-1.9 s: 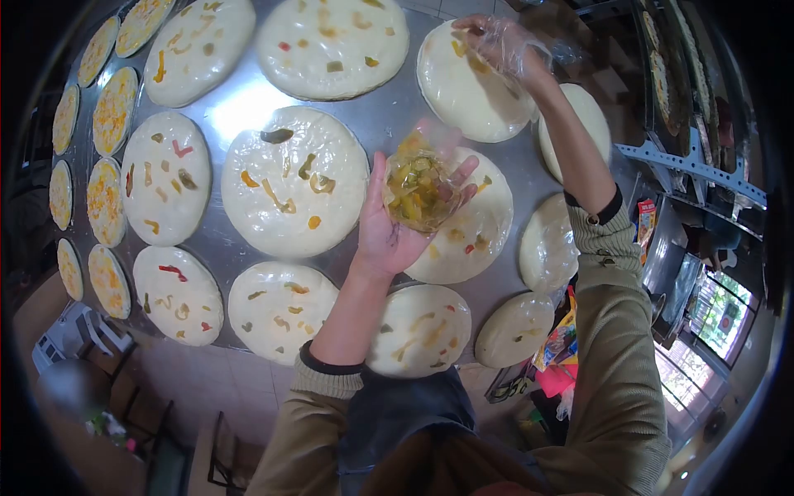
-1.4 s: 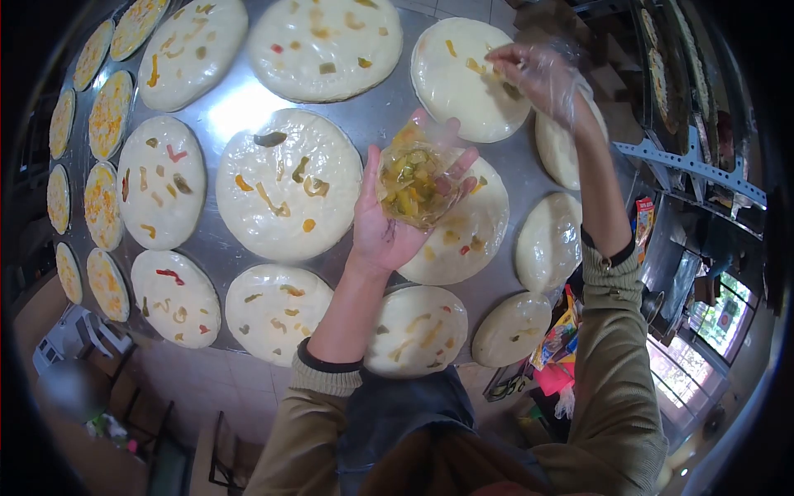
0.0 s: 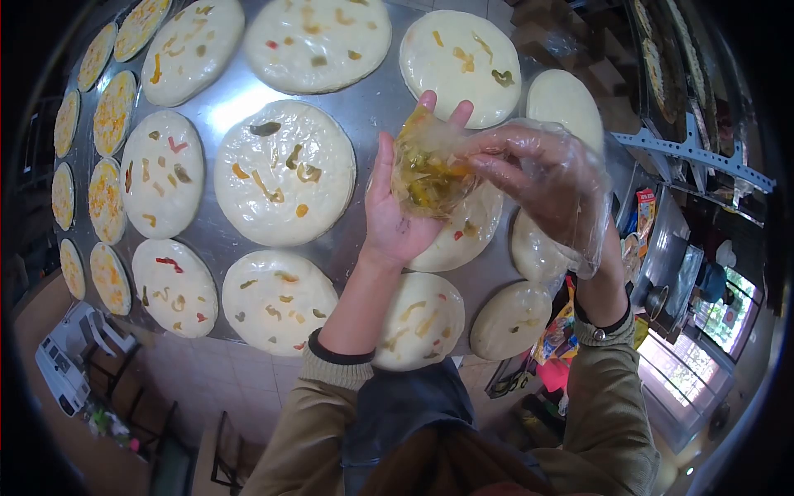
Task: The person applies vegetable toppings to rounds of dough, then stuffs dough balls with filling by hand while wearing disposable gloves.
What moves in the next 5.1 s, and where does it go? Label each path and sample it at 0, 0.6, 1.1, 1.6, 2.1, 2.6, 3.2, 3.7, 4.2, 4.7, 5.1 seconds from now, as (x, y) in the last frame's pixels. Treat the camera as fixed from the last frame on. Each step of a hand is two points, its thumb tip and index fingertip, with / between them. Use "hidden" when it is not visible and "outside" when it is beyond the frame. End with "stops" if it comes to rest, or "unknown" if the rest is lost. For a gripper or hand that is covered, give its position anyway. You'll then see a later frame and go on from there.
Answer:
clear plastic bag of sliced peppers: (429, 171) (417, 169) (406, 168) (419, 163) (430, 160) (435, 146) (420, 154) (439, 179) (503, 246) (503, 267) (470, 214)
long orange pepper strip: hidden (452, 54) (443, 68) stops
small yellow-green pepper piece: hidden hidden hidden hidden hidden (493, 72) (482, 25) stops
right hand: (474, 168)/(466, 151) (453, 46)/(448, 42) (467, 154)/(456, 129) (443, 216)/(437, 202) (466, 160)/(464, 143) (501, 83)/(496, 81) (492, 25)/(500, 25) (504, 214)/(485, 189) (522, 305)/(505, 285) (536, 299)/(535, 281) (497, 275)/(480, 256)

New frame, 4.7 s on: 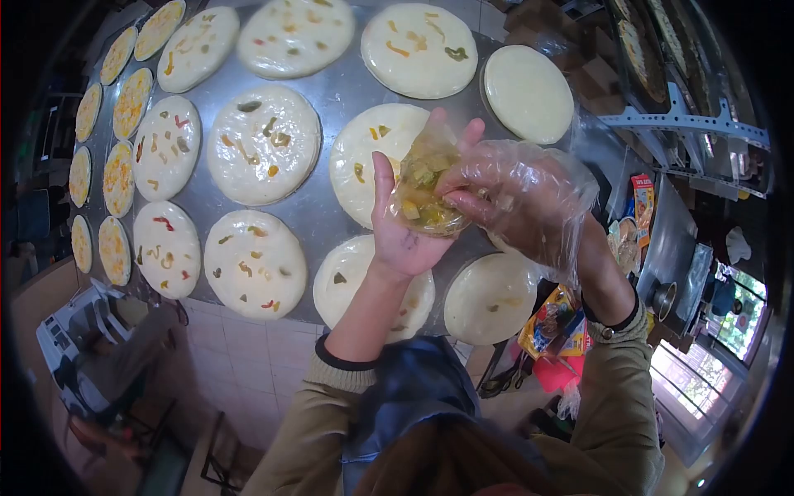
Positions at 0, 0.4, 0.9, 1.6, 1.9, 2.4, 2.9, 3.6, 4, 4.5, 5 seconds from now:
clear plastic bag of sliced peppers: (429, 188) (390, 138) (370, 131) (367, 110) (370, 112) (350, 121) (342, 127) (441, 243) (509, 340) (514, 366) (510, 372)
left hand: (370, 150)/(439, 111) (334, 124)/(403, 86) (315, 105)/(380, 70) (315, 82)/(374, 56) (322, 85)/(377, 63) (309, 101)/(350, 77) (301, 104)/(344, 75) (389, 212)/(452, 172) (477, 313)/(536, 281) (490, 347)/(539, 323) (489, 355)/(535, 331)
right hand: (453, 203)/(450, 185) (419, 192)/(392, 167) (389, 129)/(392, 116) (385, 92)/(384, 78) (384, 87)/(384, 78) (449, 54)/(454, 53) (404, 42)/(397, 38) (474, 281)/(461, 252) (537, 366)/(532, 341) (550, 392)/(531, 382) (535, 393)/(527, 377)

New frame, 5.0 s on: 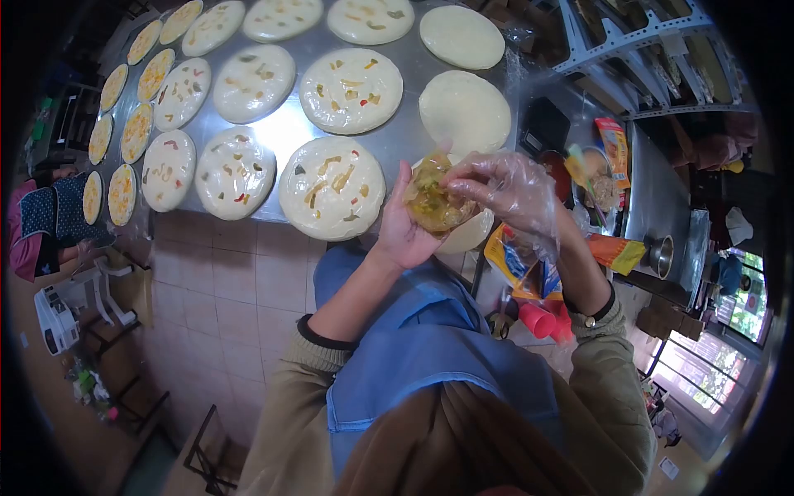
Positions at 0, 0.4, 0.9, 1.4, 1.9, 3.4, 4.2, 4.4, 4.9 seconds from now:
clear plastic bag of sliced peppers: (435, 195) (432, 201) (369, 221) (397, 217) (430, 222) (454, 209) (449, 214) (448, 215) (403, 211)
left hand: (401, 161)/(449, 144) (404, 169)/(442, 154) (342, 196)/(377, 172) (367, 189)/(410, 168) (406, 188)/(449, 179) (436, 175)/(474, 167) unknown
right hand: (454, 188)/(449, 185) (479, 174)/(461, 186) (483, 175)/(479, 174) (481, 203)/(477, 192) (449, 225)/(444, 206) (483, 247)/(475, 220) (474, 222)/(466, 214) (470, 226)/(463, 216) (497, 210)/(493, 209)

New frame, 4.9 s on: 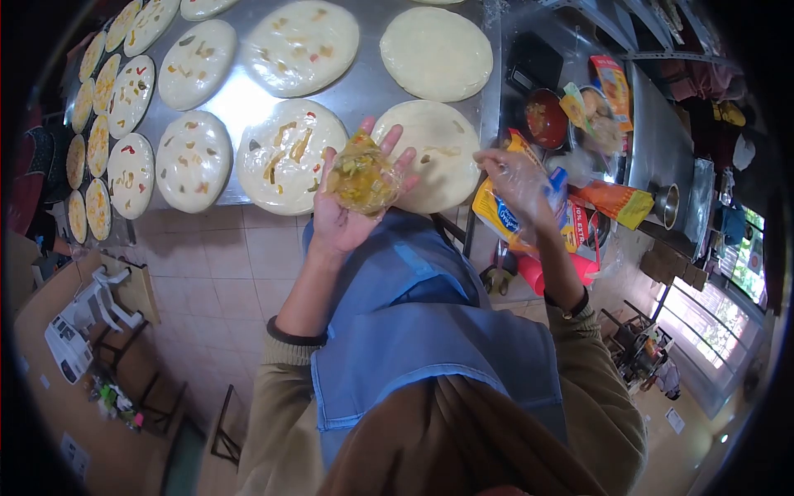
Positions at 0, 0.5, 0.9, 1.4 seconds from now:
clear plastic bag of sliced peppers: (362, 177) (364, 187) (370, 188) (387, 196)
left hand: (330, 147)/(370, 120) (324, 152)/(370, 122) (328, 159)/(390, 124) (337, 154)/(403, 127)
right hand: (481, 162)/(477, 159) (463, 186)/(459, 170) (390, 241)/(371, 208) (397, 194)/(388, 170)

